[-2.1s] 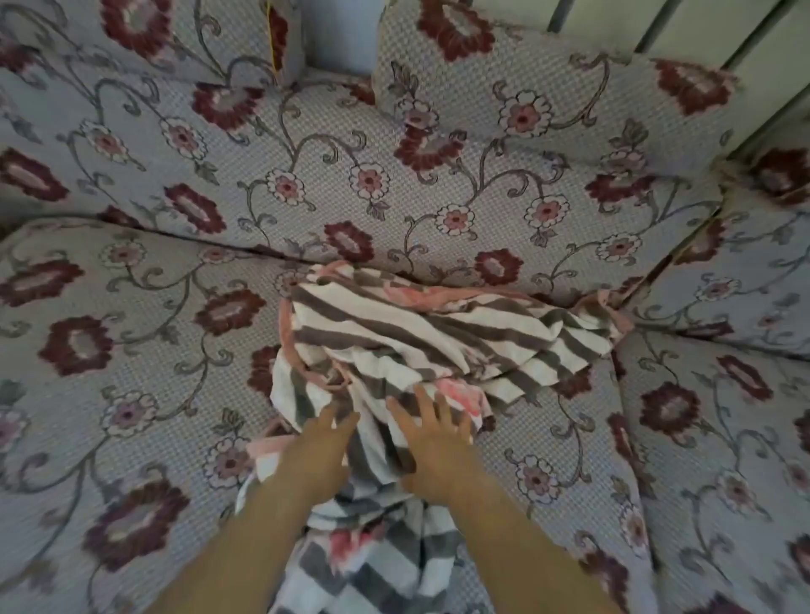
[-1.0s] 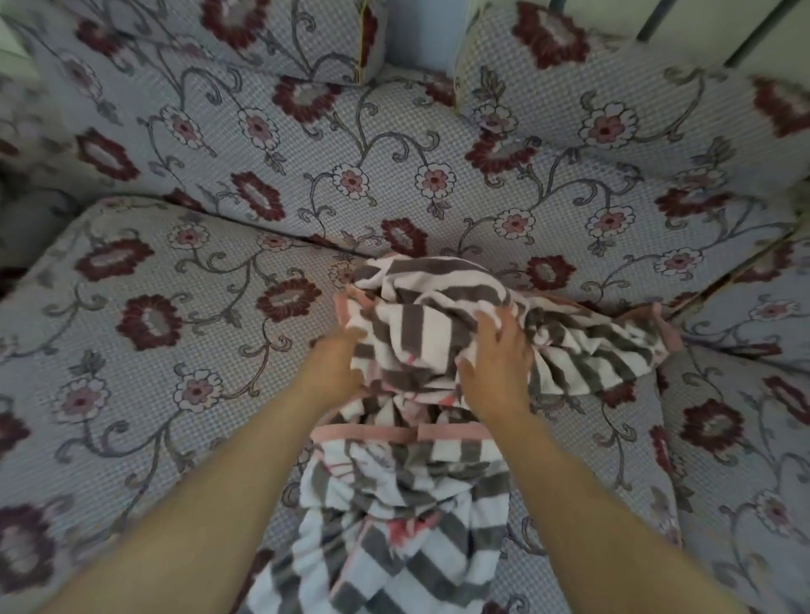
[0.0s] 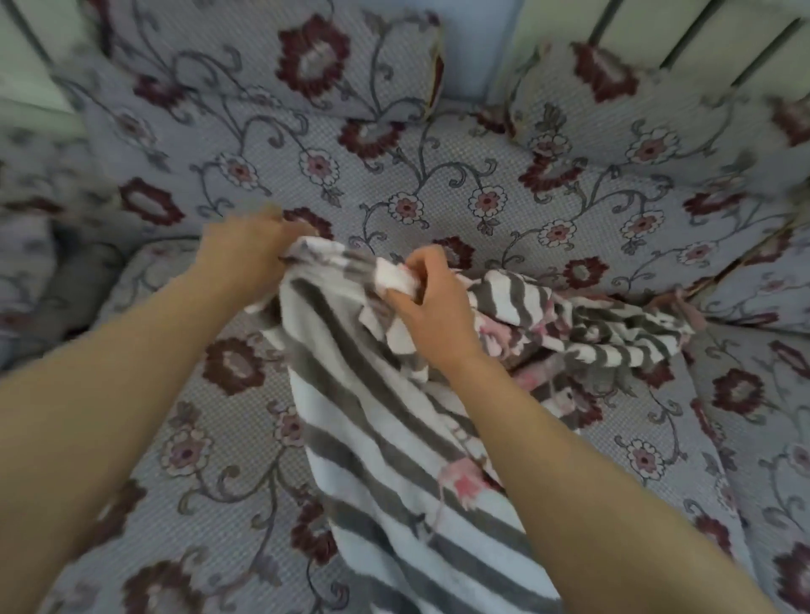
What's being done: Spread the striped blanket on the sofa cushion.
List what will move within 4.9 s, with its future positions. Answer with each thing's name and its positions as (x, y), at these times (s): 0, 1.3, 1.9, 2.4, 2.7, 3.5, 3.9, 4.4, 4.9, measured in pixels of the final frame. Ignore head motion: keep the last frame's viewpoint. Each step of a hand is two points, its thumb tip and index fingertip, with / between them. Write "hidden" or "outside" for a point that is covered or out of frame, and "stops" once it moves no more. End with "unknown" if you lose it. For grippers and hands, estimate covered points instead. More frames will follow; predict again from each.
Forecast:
gray and white striped blanket: (424, 399) (448, 416) (353, 375) (319, 350) (366, 345) (412, 376) (416, 384) (306, 238) (354, 315)
left hand: (281, 253)/(288, 231) (347, 496)/(357, 485) (64, 332)/(80, 323) (169, 361)/(185, 354) (221, 340)/(213, 293) (256, 482)/(267, 393) (258, 443)/(273, 410) (164, 200)/(159, 151) (228, 406)/(247, 377)
right hand: (384, 288)/(406, 271) (458, 505)/(457, 487) (188, 367)/(202, 378) (230, 345)/(233, 346) (316, 341)/(331, 284) (360, 454)/(332, 399) (361, 450)/(337, 404) (340, 247)/(328, 183) (354, 375)/(328, 353)

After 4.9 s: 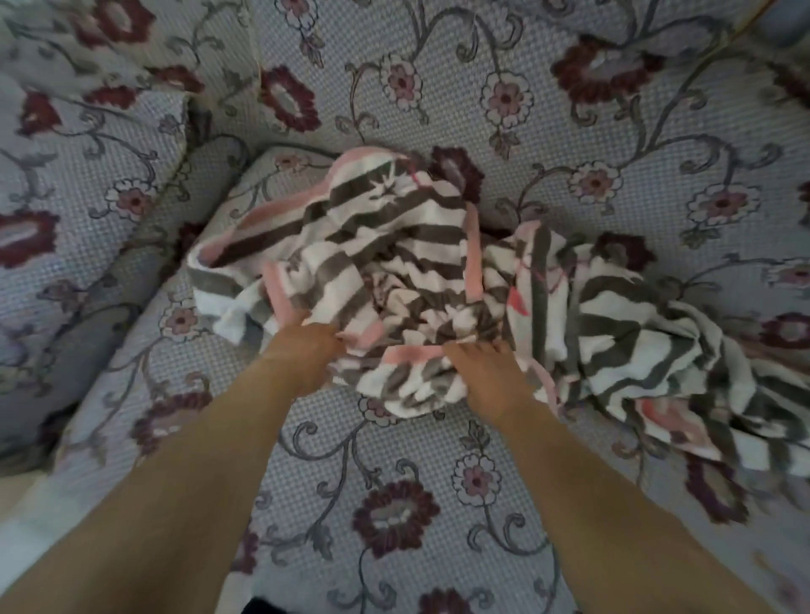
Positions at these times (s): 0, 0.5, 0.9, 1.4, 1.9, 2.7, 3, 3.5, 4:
gray and white striped blanket: (494, 310) (452, 332) (450, 343) (480, 326) (547, 396) (523, 405) (532, 387) (543, 405) (451, 386)
left hand: (328, 371)/(352, 341) (323, 370)/(311, 353) (320, 437)/(315, 403) (507, 339)/(508, 282) (635, 454)/(682, 441) (523, 349)/(532, 335) (670, 411)/(681, 391) (496, 352)/(521, 326) (282, 350)/(302, 316)
right hand: (472, 380)/(447, 343) (418, 400)/(422, 379) (480, 411)/(492, 404) (580, 345)/(581, 288) (754, 556)/(755, 531) (582, 390)/(570, 360) (714, 457)/(702, 450) (592, 395)/(604, 345) (304, 383)/(319, 348)

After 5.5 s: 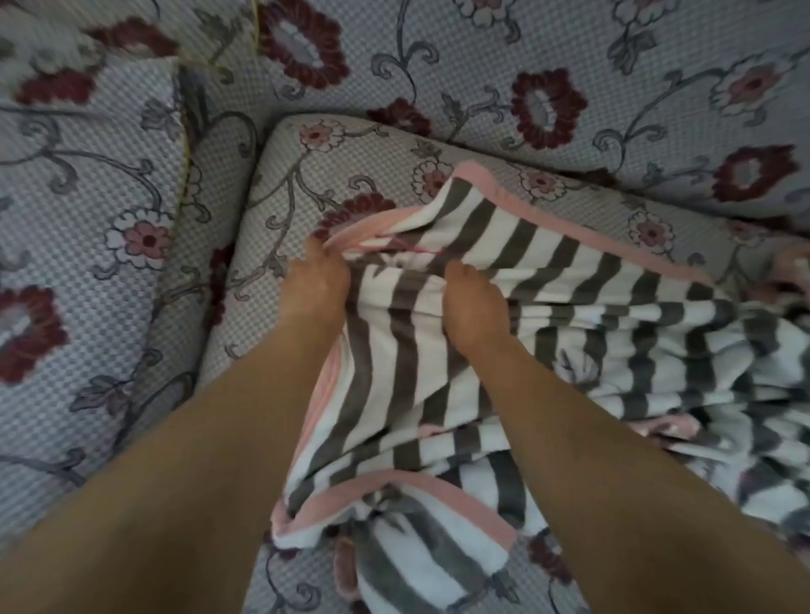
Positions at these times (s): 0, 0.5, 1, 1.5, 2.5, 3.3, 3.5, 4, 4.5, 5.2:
gray and white striped blanket: (551, 367) (459, 383) (511, 410) (494, 410) (572, 429) (760, 588) (723, 587) (604, 452) (464, 288) (461, 262)
left hand: (318, 275)/(318, 252) (252, 317)/(249, 294) (266, 313)/(273, 305) (197, 278)/(209, 240) (152, 370)/(183, 301) (156, 395)/(112, 419) (221, 498)/(254, 511) (172, 210)/(187, 185) (256, 134)/(259, 127) (293, 124)/(286, 108)
right hand: (459, 293)/(453, 276) (425, 283)/(421, 268) (491, 334)/(488, 313) (474, 323)/(470, 325) (474, 352)/(465, 337) (773, 318)/(723, 309) (669, 447)/(627, 456) (651, 251)/(629, 248) (515, 140)/(511, 147) (459, 151)/(464, 146)

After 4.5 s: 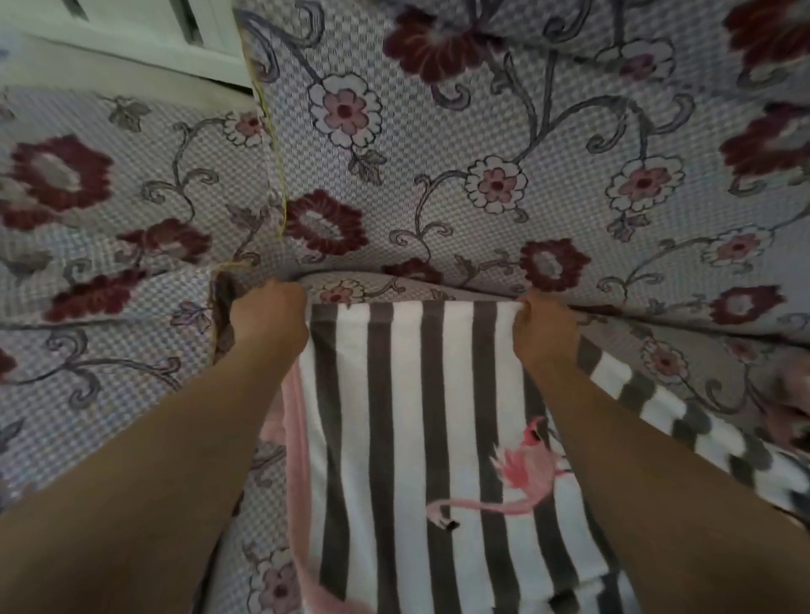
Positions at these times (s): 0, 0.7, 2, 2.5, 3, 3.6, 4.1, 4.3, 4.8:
gray and white striped blanket: (506, 462) (490, 416) (483, 418) (484, 413) (488, 410) (518, 429) (572, 490) (588, 519) (568, 498)
left hand: (285, 315)/(286, 303) (314, 287)/(306, 271) (313, 302)/(321, 274) (294, 260)/(285, 252) (340, 282)/(328, 270) (299, 380)/(303, 325) (320, 553)/(334, 515) (360, 451)/(359, 433) (358, 403)/(346, 395)
right hand: (533, 303)/(528, 306) (473, 299)/(476, 293) (445, 281)/(444, 276) (513, 276)/(514, 274) (462, 301)/(472, 292) (384, 366)/(391, 319) (372, 535)/(390, 499) (399, 540)/(415, 481) (525, 365)/(497, 352)

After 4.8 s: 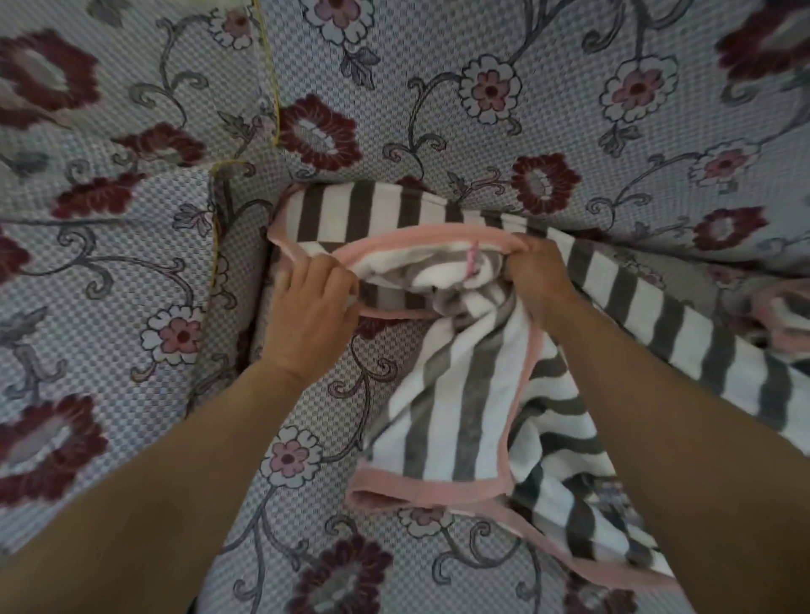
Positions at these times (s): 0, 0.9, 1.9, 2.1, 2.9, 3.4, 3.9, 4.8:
gray and white striped blanket: (538, 380) (537, 373) (547, 380) (568, 389) (567, 459) (562, 488) (501, 507) (477, 498)
left hand: (352, 300)/(341, 291) (327, 343)/(335, 307) (278, 388)/(292, 355) (367, 433)/(403, 387) (360, 556)/(390, 498) outside/(241, 602) outside outside
right hand: (509, 270)/(484, 259) (487, 315)/(464, 307) (432, 417)/(398, 400) (475, 415)/(457, 399) (452, 552)/(456, 475) outside outside outside

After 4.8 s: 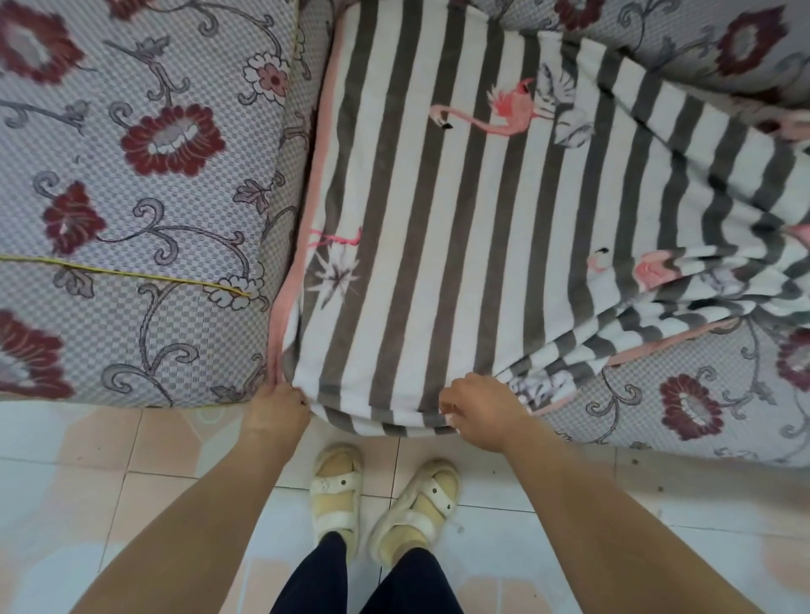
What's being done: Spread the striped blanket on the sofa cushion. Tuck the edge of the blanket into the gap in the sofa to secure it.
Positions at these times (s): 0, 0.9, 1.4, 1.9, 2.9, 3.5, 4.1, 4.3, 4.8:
gray and white striped blanket: (519, 222) (526, 242) (555, 241) (542, 246) (552, 228) (463, 181) (456, 169) (448, 172) (454, 177)
left hand: (287, 421)/(301, 402) (419, 446)/(395, 409) (401, 453)/(390, 421) (362, 488)/(383, 456) (337, 361)/(342, 324) (304, 245)/(314, 229) (334, 222)/(307, 197) (346, 223)/(306, 196) (341, 254)/(292, 236)
right hand: (451, 407)/(443, 404) (468, 384)/(476, 385) (529, 421)/(492, 382) (522, 437)/(490, 400) (462, 336)/(435, 337) (316, 160)/(315, 161) (294, 91)/(298, 116) (299, 89)/(291, 109) (310, 165)/(304, 135)

